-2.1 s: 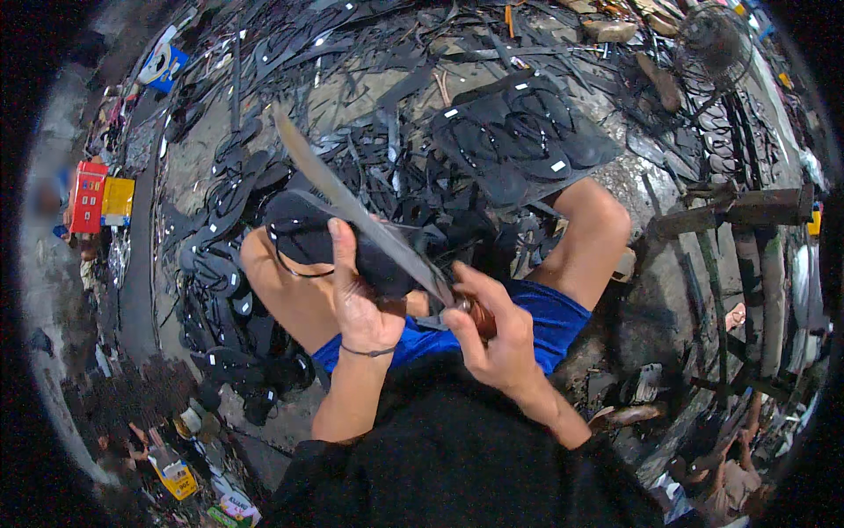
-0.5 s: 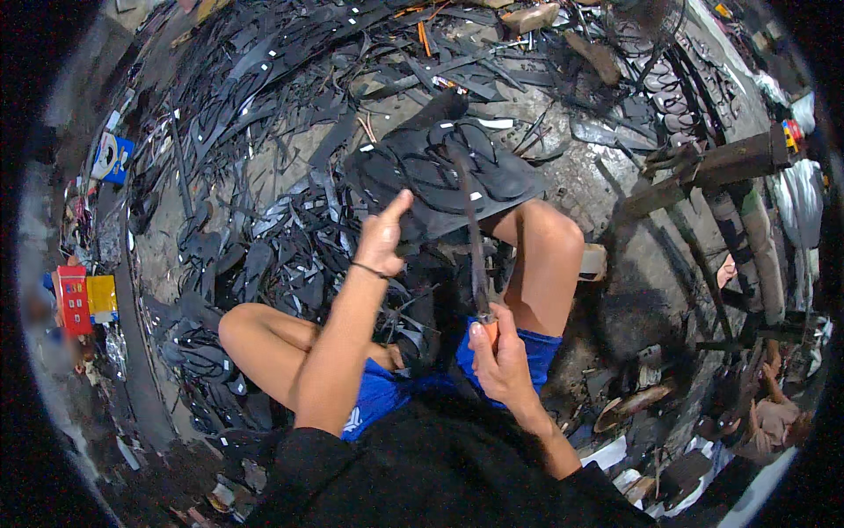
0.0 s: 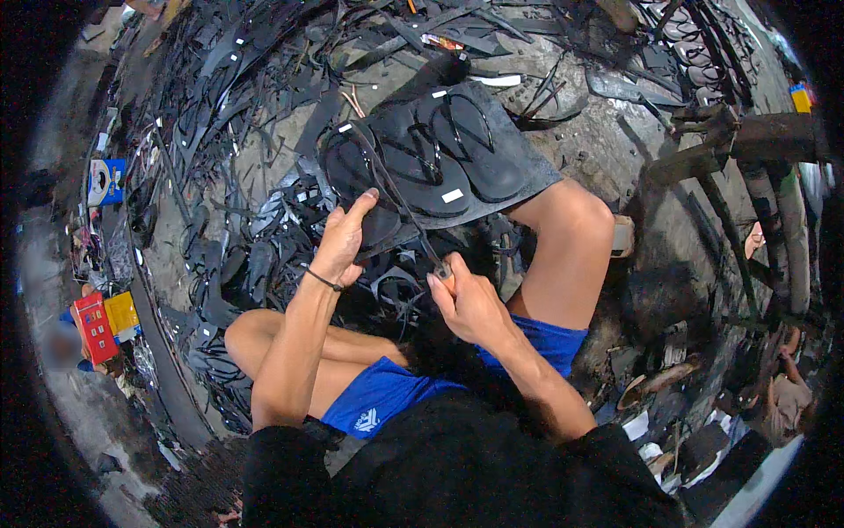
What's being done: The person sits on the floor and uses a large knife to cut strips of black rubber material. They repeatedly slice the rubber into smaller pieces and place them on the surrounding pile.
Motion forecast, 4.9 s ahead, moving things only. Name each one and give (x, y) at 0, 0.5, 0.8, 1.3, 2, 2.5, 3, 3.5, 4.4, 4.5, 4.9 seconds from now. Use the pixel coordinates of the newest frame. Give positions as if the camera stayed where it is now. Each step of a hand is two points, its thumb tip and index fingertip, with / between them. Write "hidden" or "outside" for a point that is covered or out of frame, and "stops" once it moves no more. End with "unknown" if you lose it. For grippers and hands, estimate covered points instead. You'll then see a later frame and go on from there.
large knife with orange handle: (411, 222) (415, 206) (388, 182) (343, 140) (360, 393) (275, 318) (295, 303) (379, 401) (271, 368) (264, 367) (368, 408)
black flip-flop: hidden (377, 192) (375, 190) (313, 251) (302, 345) (300, 355) (339, 387) (306, 422) (322, 422) (317, 423) (314, 427)
black rubber sheet with flip-flops: (438, 161) (462, 148) stops
left hand: (373, 189)/(387, 198) (394, 196)/(408, 205) (384, 197)/(398, 202) (339, 288)/(354, 276) (314, 377)/(329, 370) (311, 382)/(333, 372) (307, 369)/(293, 343) (238, 391)/(240, 368) (266, 391)/(273, 361) (260, 388)/(265, 359) (267, 387)/(258, 367)
right hand: (431, 282)/(447, 273) (419, 216)/(429, 206) (416, 176)/(428, 171) (349, 175)/(361, 180) (439, 418)/(430, 397) (342, 339)/(333, 314) (341, 373)/(344, 340) (451, 433)/(440, 413) (354, 390)/(339, 366) (352, 387)/(336, 365) (439, 429)/(427, 407)

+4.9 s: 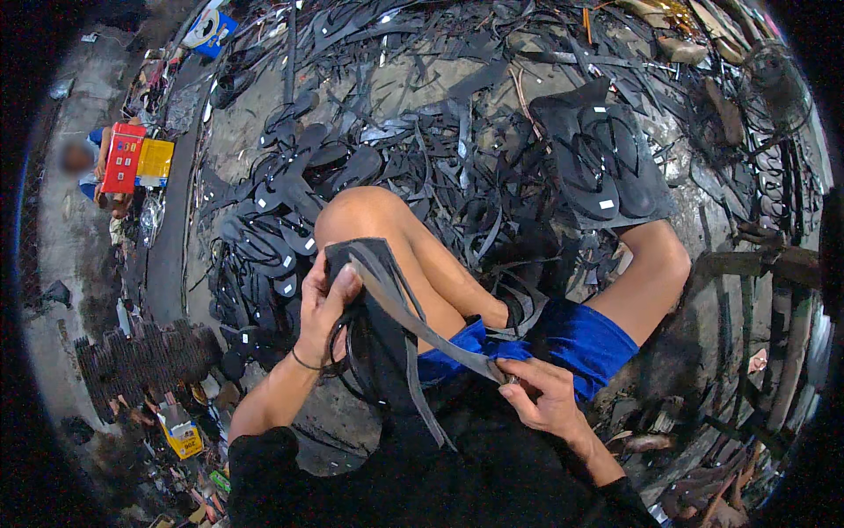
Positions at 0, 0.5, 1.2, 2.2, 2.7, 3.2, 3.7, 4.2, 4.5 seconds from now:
large knife with orange handle: (438, 341) (395, 275) (599, 302) (471, 251) (455, 258) (433, 366) (429, 312) (467, 149) (467, 173)
black flip-flop: (380, 337) (401, 348) (444, 207) (423, 313) (387, 329) (422, 357) (433, 360) (453, 349) (456, 347)
left hand: (353, 271)/(349, 246) (395, 306)/(388, 267) (454, 217)/(462, 206) (448, 392)/(454, 352) (336, 231)/(366, 226) (362, 250)/(397, 270) (370, 272)/(396, 265) (451, 271)/(451, 247) (457, 281)/(464, 263)
right hand: (501, 386)/(503, 359) (497, 335)/(501, 302) (597, 327)/(605, 305) (492, 297)/(488, 290) (525, 352)/(524, 324) (510, 410)/(514, 385) (495, 372)/(499, 348) (469, 272)/(470, 255) (470, 289)/(482, 272)

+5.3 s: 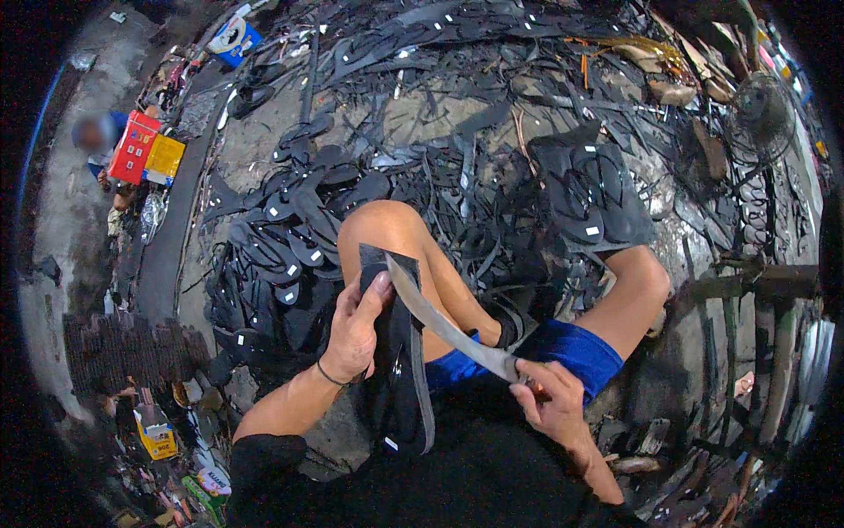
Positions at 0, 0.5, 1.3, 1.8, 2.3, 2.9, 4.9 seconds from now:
large knife with orange handle: (455, 335) (449, 308) (476, 229) (451, 338) (481, 290) (452, 305) (640, 304)
black flip-flop: (396, 354) (436, 359) (438, 265) (416, 291) (414, 286) (429, 297) hidden
black rubber sheet with flip-flops: (591, 191) (591, 191) (591, 191) (591, 191) (591, 191) (591, 191) (571, 187)
left hand: (382, 276)/(399, 270) (460, 332)/(467, 311) (429, 261)/(464, 246) (414, 316)/(436, 321) (412, 299)/(431, 300) (422, 306)/(437, 296) (554, 198)/(526, 204)
right hand: (513, 388)/(521, 363) (545, 354)/(545, 326) (521, 330)/(538, 277) (506, 395)/(511, 378) (515, 365)/(518, 346) (494, 356)/(498, 336) (619, 341)/(623, 340)

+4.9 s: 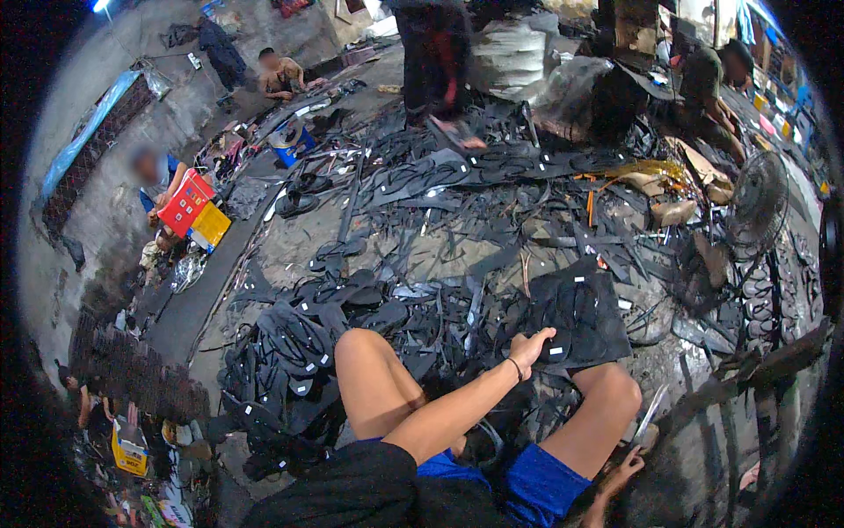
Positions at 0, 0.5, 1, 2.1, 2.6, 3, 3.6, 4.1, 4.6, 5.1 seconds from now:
large knife with orange handle: (646, 422) (659, 441) hidden (558, 384) (559, 375) (560, 347) (572, 309) (583, 268) (509, 381) (439, 450)
black flip-flop: hidden hidden hidden hidden hidden hidden (545, 329) (460, 350) (380, 388) (393, 433)
black rubber sheet with flip-flops: (578, 317) (616, 303) (583, 303) (574, 331) (578, 336) (574, 338) (566, 336) stops
left hand: (559, 328)/(536, 332) (586, 316)/(581, 321) (561, 316)/(560, 323) (538, 315)/(543, 322) (540, 327)/(542, 334) (535, 335)/(538, 339) (531, 341)/(536, 347) (388, 385)/(389, 326) (346, 323)/(350, 313) (380, 385)/(382, 367)
right hand: (621, 459)/(625, 458) (642, 458)/(649, 456) (599, 469)/(614, 461) (526, 445)/(543, 437) (531, 430)/(546, 429) (540, 390)/(551, 392) (534, 336)/(545, 342) (561, 316)/(540, 312) (510, 450)/(519, 430) (486, 500)/(495, 480)

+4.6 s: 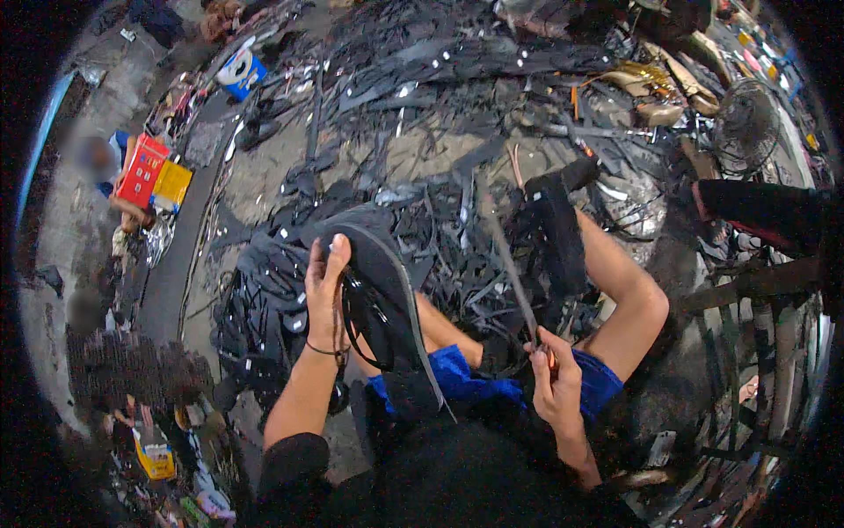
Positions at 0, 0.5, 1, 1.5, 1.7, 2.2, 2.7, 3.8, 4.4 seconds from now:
large knife with orange handle: (514, 280) (458, 366) (450, 308) (532, 216) (532, 242) (470, 327) (449, 341) (489, 313) (454, 367)
black flip-flop: (382, 310) (407, 358) (462, 363) (451, 292) (469, 265) (434, 324) (416, 328) (453, 360) (402, 379)
left hand: (333, 244)/(334, 234) (384, 306)/(380, 286) (467, 344)/(464, 320) (463, 356)/(480, 331) (451, 263)/(476, 253) (429, 330)/(438, 315) (411, 340)/(428, 336) (429, 338)/(440, 304) (381, 314)/(391, 300)
right hand: (529, 355)/(534, 331) (518, 412)/(522, 388) (527, 341)/(520, 322) (548, 324)/(551, 274) (542, 343)/(555, 302) (518, 392)/(522, 377) (500, 387)/(500, 374) (462, 321)/(471, 304) (509, 405)/(517, 378)

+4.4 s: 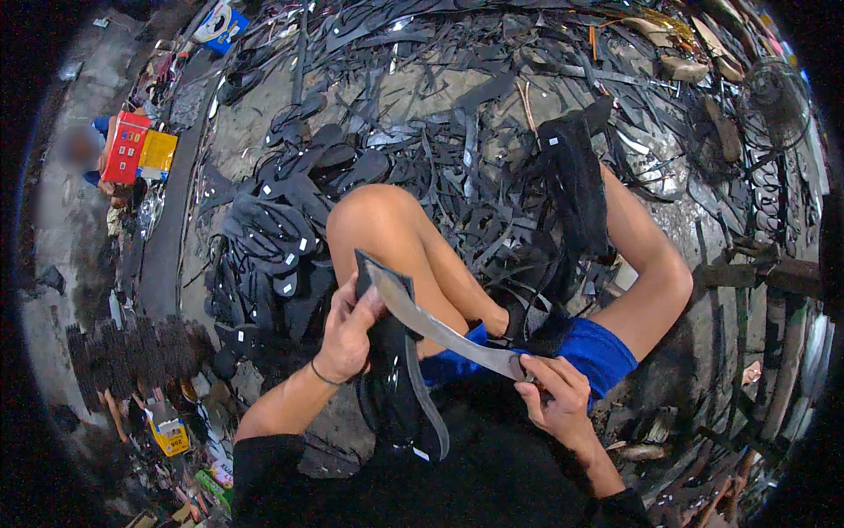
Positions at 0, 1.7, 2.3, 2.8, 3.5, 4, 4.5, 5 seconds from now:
large knife with orange handle: (455, 342) (486, 328) (450, 333) (420, 224) (548, 140) (394, 270) (447, 353) (419, 307)
black flip-flop: (396, 363) (441, 287) (420, 304) (424, 314) (361, 276) (444, 346) (386, 349) (419, 369)
left hand: (368, 289)/(381, 269) (440, 304)/(468, 286) (413, 314)/(447, 330) (431, 333)/(450, 345) (413, 334)/(391, 307) (429, 295)/(421, 277) (339, 266)/(351, 257) (401, 313)/(399, 288)
right hand: (515, 386)/(524, 359) (532, 398)/(548, 374) (508, 379)/(511, 357) (458, 266)/(463, 255) (531, 207)/(538, 206) (462, 319)/(481, 298) (512, 403)/(517, 376) (513, 366)/(515, 334)

